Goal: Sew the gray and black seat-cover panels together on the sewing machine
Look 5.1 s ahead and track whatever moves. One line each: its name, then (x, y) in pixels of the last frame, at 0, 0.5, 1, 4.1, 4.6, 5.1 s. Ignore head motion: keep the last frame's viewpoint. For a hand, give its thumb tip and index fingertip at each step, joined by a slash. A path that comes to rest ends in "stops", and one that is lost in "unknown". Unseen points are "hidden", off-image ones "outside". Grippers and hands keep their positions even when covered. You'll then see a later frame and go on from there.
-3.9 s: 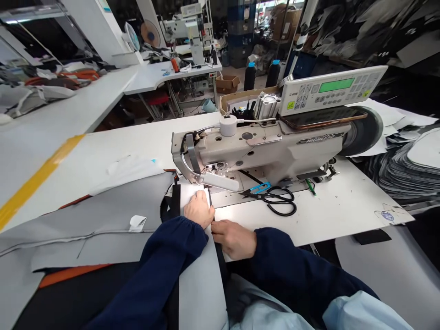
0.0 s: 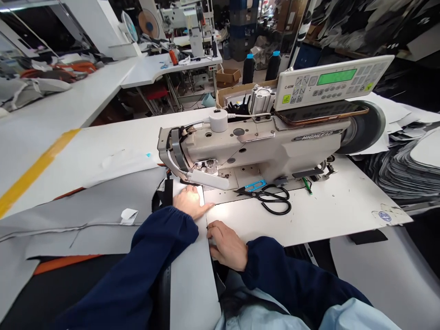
gray and black seat cover: (107, 252) (103, 246) (99, 254) (104, 237) (99, 230) (84, 231)
left hand: (209, 203)/(197, 195) (190, 191)/(190, 199) (206, 213)/(200, 196) (199, 219)/(200, 207) (196, 205)/(197, 192) (194, 236)/(199, 212)

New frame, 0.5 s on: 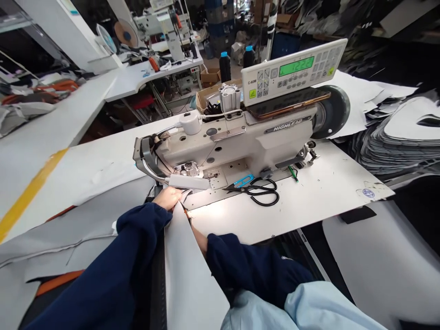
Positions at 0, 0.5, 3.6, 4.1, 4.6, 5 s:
gray and black seat cover: (96, 261) (93, 270) (96, 253) (91, 247) (76, 250) (89, 242)
left hand: (179, 196)/(180, 203) (198, 214)/(191, 199) (191, 222)/(192, 209) (187, 208)/(188, 195) (186, 239)/(190, 215) (187, 244)/(196, 226)

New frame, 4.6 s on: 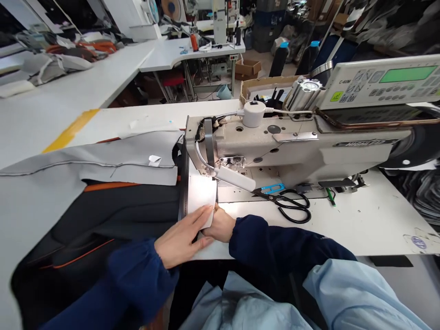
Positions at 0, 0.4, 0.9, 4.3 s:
gray and black seat cover: (103, 211) (117, 207) (125, 195) (94, 206)
left hand: (207, 231)/(213, 208) (204, 236)/(218, 220) (202, 219)/(216, 204) (204, 188)/(213, 183)
right hand: (202, 226)/(199, 224) (210, 251)/(208, 242) (210, 232)/(208, 224) (243, 174)/(241, 168)

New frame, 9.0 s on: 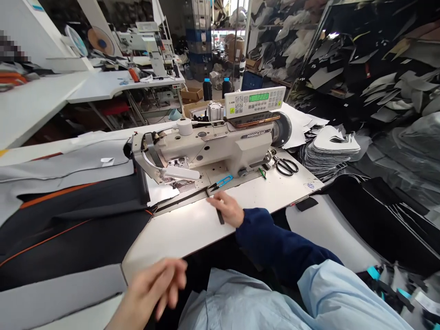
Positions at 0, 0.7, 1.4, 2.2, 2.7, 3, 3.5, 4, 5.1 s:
gray and black seat cover: (72, 225) (72, 225) (72, 225) (72, 225) (72, 225) (72, 225) (72, 225) (72, 225) (49, 206)
blue thread snips: (222, 182) (219, 184) (244, 180) stops
black elastic strip: (219, 214) (215, 191) (243, 200) (196, 242) (195, 238) (199, 237) (206, 238) (164, 217) hidden
black elastic strip: (181, 199) (184, 200) (201, 176) (206, 189) stops
left hand: (173, 263)/(180, 262) (197, 208)/(194, 200) (216, 188)/(217, 188) (186, 222)/(194, 229) (187, 224)/(202, 239) (206, 235)/(206, 244) (203, 241)/(207, 245) (158, 219)/(159, 226) (166, 188)/(167, 190)
right hand: (215, 206)/(205, 201) (225, 188)/(223, 190) (243, 192)/(234, 186) (205, 233)/(205, 237) (200, 229)/(198, 235) (202, 232)/(206, 236) (210, 235)/(212, 239) (175, 219)/(175, 222) (170, 219)/(168, 206)

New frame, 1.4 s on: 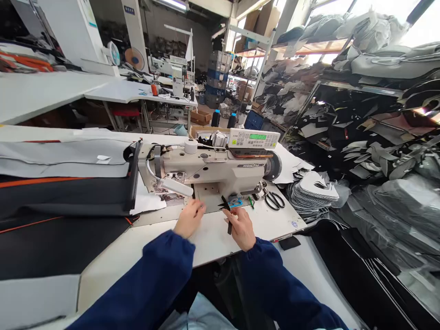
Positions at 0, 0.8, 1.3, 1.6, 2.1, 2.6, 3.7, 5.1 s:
gray and black seat cover: (62, 206) (62, 206) (62, 206) (62, 206) (62, 206) (62, 206) (41, 195) (12, 201)
black elastic strip: (230, 225) (173, 264) (172, 259) (178, 258) (184, 261) (146, 229) hidden (159, 206)
black elastic strip: (194, 193) (195, 206) stops
left hand: (206, 208)/(206, 208) (168, 238)/(173, 248) (170, 240)/(179, 262) (185, 257)/(183, 267) (181, 263)/(184, 268) (141, 230)/(139, 238) (155, 199)/(155, 201) (149, 204)/(161, 201)
right hand: (231, 217)/(223, 209) (185, 254)/(184, 259) (181, 248)/(178, 255) (182, 252)/(185, 258) (189, 258)/(191, 263) (157, 233)/(157, 236) (150, 233)/(152, 218) (159, 222)/(157, 216)

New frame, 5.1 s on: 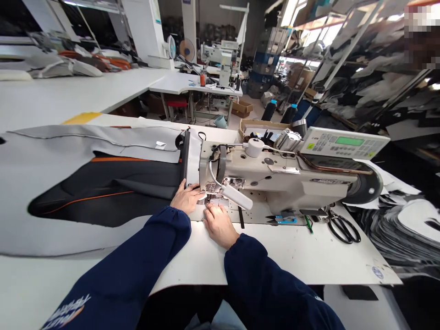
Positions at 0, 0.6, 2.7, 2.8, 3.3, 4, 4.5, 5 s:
gray and black seat cover: (103, 186) (85, 189) outside outside (40, 263) (99, 249) (104, 245) (102, 246)
black elastic strip: (203, 200) (202, 183) hidden hidden hidden hidden hidden hidden
left hand: (196, 197)/(207, 196) (186, 175)/(181, 172) (44, 315)/outside (103, 234)/(106, 232) (161, 222)/(172, 206) (197, 205)/(196, 202) (194, 208)/(199, 206) (196, 205)/(191, 204)
right hand: (205, 219)/(203, 211) (237, 223)/(232, 220) (158, 256)/(153, 238) (156, 256)/(153, 241) (168, 248)/(160, 235) (190, 219)/(191, 218) (180, 227)/(180, 229) (176, 235)/(176, 231)

